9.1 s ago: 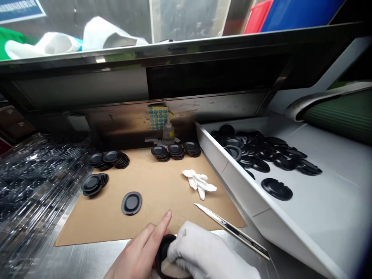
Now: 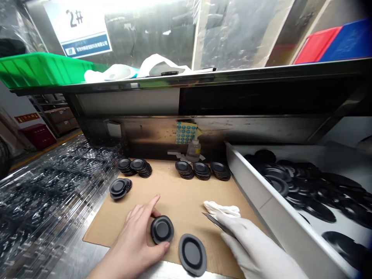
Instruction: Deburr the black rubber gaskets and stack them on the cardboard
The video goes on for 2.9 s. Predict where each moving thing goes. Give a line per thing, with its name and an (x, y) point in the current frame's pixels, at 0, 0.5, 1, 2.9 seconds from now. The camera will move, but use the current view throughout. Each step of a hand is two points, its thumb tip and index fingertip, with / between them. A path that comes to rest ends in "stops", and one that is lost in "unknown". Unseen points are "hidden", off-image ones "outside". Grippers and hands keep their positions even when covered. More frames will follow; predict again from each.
metal utility knife: (224, 227) (189, 217) (185, 215) hidden
left hand: (158, 241)/(158, 197) (163, 247)/(162, 198) (166, 250)/(162, 200) (162, 250)/(160, 195)
right hand: (216, 240)/(212, 223) (175, 226)/(170, 222) (166, 227)/(166, 215) unknown

